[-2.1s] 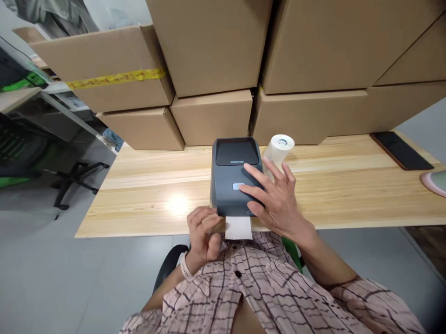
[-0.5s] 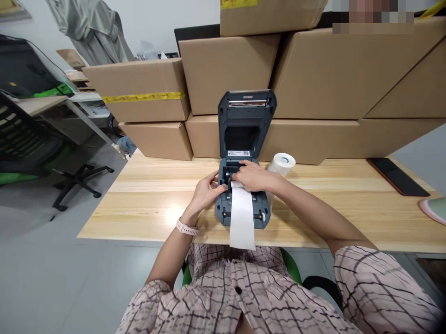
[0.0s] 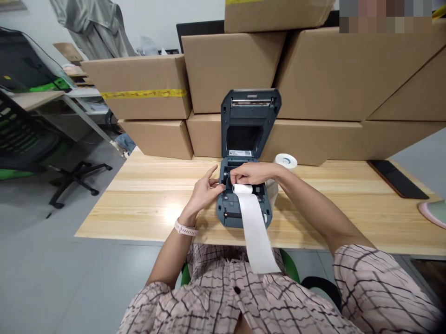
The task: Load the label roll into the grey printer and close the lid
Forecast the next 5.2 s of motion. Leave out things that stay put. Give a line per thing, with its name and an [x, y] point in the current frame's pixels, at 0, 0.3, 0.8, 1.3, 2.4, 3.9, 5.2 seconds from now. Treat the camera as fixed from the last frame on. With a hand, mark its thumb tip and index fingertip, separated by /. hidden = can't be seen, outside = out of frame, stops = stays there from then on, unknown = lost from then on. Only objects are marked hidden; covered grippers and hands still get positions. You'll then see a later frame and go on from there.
small narrow white label roll: [242, 189] [244, 190] [285, 209] [301, 182] hidden [298, 182] [298, 182]
large wide white label roll: [284, 163] [284, 163] [284, 163] [284, 163] [257, 163] [241, 180] [241, 180]
right hand: [242, 182]/[234, 186] [240, 184]/[231, 189] [292, 216]/[266, 205] [300, 188]/[296, 181] [254, 176]/[246, 156] [234, 250]/[227, 210] [297, 78]/[264, 81]

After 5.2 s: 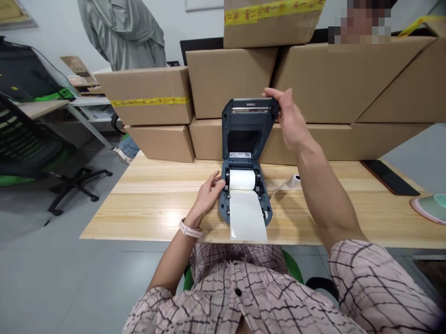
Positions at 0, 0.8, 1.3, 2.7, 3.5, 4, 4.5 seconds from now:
grey label printer lid: [248, 126] [246, 184] [246, 186] [249, 180] [248, 123] stops
large wide white label roll: [242, 180] [242, 180] [242, 180] [242, 180] [242, 180] [243, 181] [291, 153]
left hand: [224, 179]/[220, 169] [230, 200]/[219, 182] [219, 219]/[222, 233] [216, 204]/[220, 181] [230, 186]/[227, 167] [224, 186]/[225, 169] [224, 186]/[225, 169]
right hand: [289, 86]/[261, 89] [267, 219]/[252, 206] [268, 216]/[252, 206] [281, 213]/[276, 182] [259, 129]/[272, 96] [240, 189]/[223, 163] [289, 160]/[286, 127]

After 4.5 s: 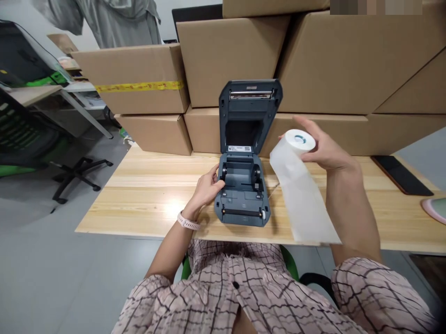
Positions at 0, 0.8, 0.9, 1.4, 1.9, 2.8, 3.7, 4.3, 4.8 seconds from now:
grey label printer lid: [247, 114] [247, 114] [247, 114] [247, 114] [247, 114] [247, 114] [243, 183] stops
small narrow white label roll: [301, 179] [301, 179] [300, 180] [235, 184] [234, 186] [241, 185] stops
large wide white label roll: [295, 148] [277, 162] stops
left hand: [221, 183]/[223, 164] [221, 184]/[223, 164] [221, 183]/[223, 164] [221, 183]/[223, 164] [224, 182]/[224, 164] [224, 172]/[224, 164] [232, 195]/[218, 169] [218, 221]/[219, 239] [240, 242]/[230, 253]
right hand: [292, 157]/[291, 118] [304, 178]/[294, 157] [300, 186]/[291, 176] [232, 188]/[227, 183] [242, 210]/[231, 206] [269, 203]/[255, 188] [258, 209]/[245, 193] [258, 207]/[247, 196] [240, 216]/[240, 201]

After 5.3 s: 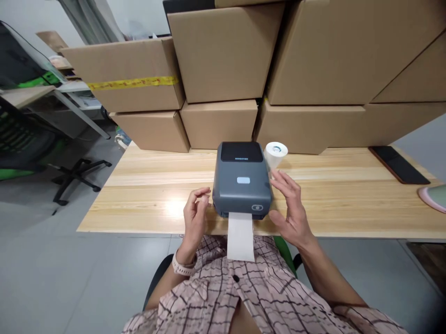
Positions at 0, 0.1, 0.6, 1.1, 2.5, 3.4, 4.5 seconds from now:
grey label printer lid: [242, 176] [244, 167] [243, 110] stops
small narrow white label roll: [239, 179] [239, 179] [239, 179] [236, 179] [299, 167] stops
large wide white label roll: [275, 155] [275, 155] [275, 155] [275, 155] [275, 155] [242, 164] [238, 169]
left hand: [206, 195]/[210, 190] [208, 187]/[210, 181] [232, 175]/[223, 152] [227, 177]/[219, 152] [225, 177]/[221, 152] [223, 178]/[218, 150] [222, 177]/[221, 154]
right hand: [267, 211]/[268, 177] [269, 213]/[278, 169] [266, 96]/[292, 46] [234, 174]/[238, 181] [301, 165]/[300, 144] [239, 177]/[232, 155] [231, 223]/[226, 200]

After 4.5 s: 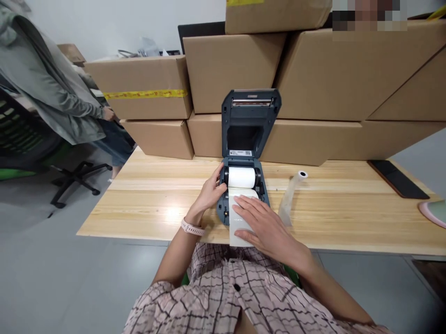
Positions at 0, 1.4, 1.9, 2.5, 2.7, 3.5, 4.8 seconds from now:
grey label printer lid: [249, 121] [248, 121] [246, 184] [245, 186] [244, 186] [249, 120] [249, 120]
left hand: [226, 185]/[225, 162] [234, 212]/[215, 185] [233, 221]/[209, 185] [237, 203]/[214, 177] [236, 209]/[213, 181] [234, 232]/[225, 247] [226, 185]/[221, 166]
right hand: [234, 232]/[229, 208] [286, 99]/[276, 85] [273, 187]/[248, 169] [264, 209]/[251, 192] [264, 208]/[250, 194] [244, 213]/[241, 200] [246, 147]/[248, 116]

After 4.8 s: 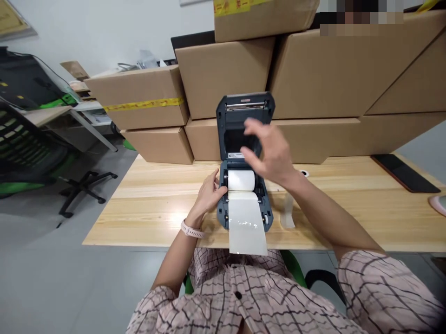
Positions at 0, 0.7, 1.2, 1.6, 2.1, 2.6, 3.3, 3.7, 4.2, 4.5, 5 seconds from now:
grey label printer lid: [244, 122] [244, 122] [244, 122] [244, 122] [244, 122] [244, 122] [244, 122] [246, 131] [243, 189] stops
small narrow white label roll: [304, 174] hidden hidden [303, 174] [240, 190] [238, 191] [241, 191] [241, 191] hidden hidden hidden
large wide white label roll: [241, 181] [286, 164] [279, 170] stops
left hand: [226, 188]/[221, 169] [223, 189]/[228, 174] [223, 189]/[228, 173] [224, 189]/[227, 173] [223, 189]/[228, 177] [228, 187]/[227, 173] [231, 185]/[222, 171] [215, 202]/[206, 186] [233, 200]/[214, 179] [230, 204]/[217, 184] [248, 243]/[244, 257]
right hand: [242, 150]/[242, 119] [286, 180]/[268, 129] [281, 175]/[276, 146] [301, 175]/[293, 167] [231, 199]/[217, 180] [242, 216]/[236, 211] [276, 156]/[275, 137] [287, 116]/[261, 107] [260, 208]/[244, 194] stops

